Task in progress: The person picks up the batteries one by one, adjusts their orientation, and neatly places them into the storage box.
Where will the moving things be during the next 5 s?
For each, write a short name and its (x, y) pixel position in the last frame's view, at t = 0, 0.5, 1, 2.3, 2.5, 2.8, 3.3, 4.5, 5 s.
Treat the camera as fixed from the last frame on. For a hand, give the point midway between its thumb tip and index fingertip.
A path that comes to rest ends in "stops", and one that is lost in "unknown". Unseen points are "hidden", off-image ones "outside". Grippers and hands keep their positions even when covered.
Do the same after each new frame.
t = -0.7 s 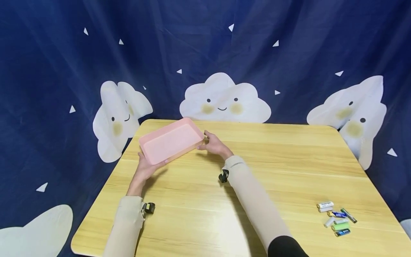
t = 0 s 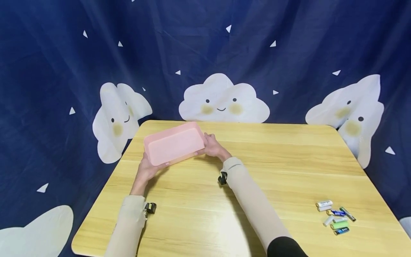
pink plastic storage tray: (175, 144) (178, 146) (188, 146) (217, 151) (221, 153) (225, 154) (231, 156) stops
left hand: (158, 156) (161, 157) (169, 156) (198, 158) (201, 159) (207, 160) (212, 162) (204, 158) (206, 158)
right hand: (197, 143) (198, 147) (206, 149) (237, 160) (240, 162) (245, 164) (250, 167) (252, 167) (254, 170)

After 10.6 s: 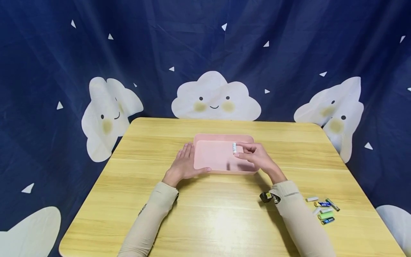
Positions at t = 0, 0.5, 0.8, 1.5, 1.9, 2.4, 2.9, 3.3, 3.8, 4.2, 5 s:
white battery with printed label: (234, 148) (221, 146) (216, 145) (206, 147) (204, 151) (202, 152) (199, 151) stops
right hand: (234, 149) (220, 148) (214, 147) (205, 149) (202, 153) (199, 155) (197, 154) (196, 153) (201, 151) (212, 148) (254, 151)

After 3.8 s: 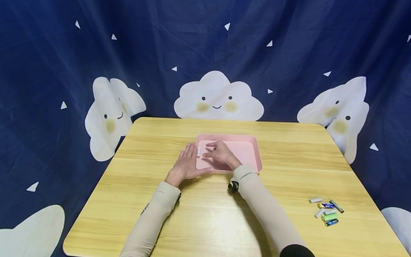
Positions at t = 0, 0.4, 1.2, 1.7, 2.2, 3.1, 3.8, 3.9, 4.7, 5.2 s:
plain white battery: (316, 201) (316, 201) (316, 201) (316, 201) (316, 201) (316, 201) (315, 201) (315, 201) (299, 181) (280, 165)
right hand: (203, 151) (214, 148) (257, 151) (291, 164) (307, 182) (309, 206) (310, 209) (310, 209) (297, 182) (279, 165)

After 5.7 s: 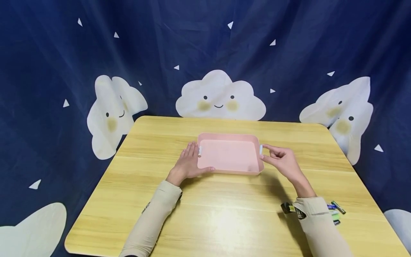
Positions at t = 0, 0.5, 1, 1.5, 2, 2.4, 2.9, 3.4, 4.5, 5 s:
plain white battery: (261, 150) (245, 142) (230, 139) (221, 141) (214, 144) (210, 145) (207, 149) (205, 151) stops
right hand: (261, 151) (244, 143) (229, 140) (220, 141) (212, 145) (208, 148) (205, 152) (203, 153) stops

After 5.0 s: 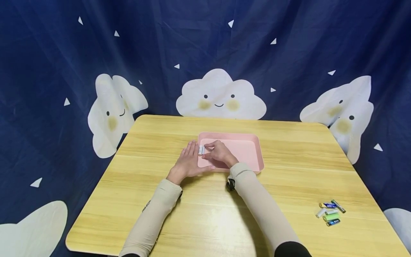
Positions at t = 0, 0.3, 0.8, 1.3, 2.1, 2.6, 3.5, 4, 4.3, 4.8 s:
right hand: (202, 152) (203, 151) (212, 145) (233, 141) (287, 148) (319, 167) (331, 201) (329, 211) (328, 213) (325, 209)

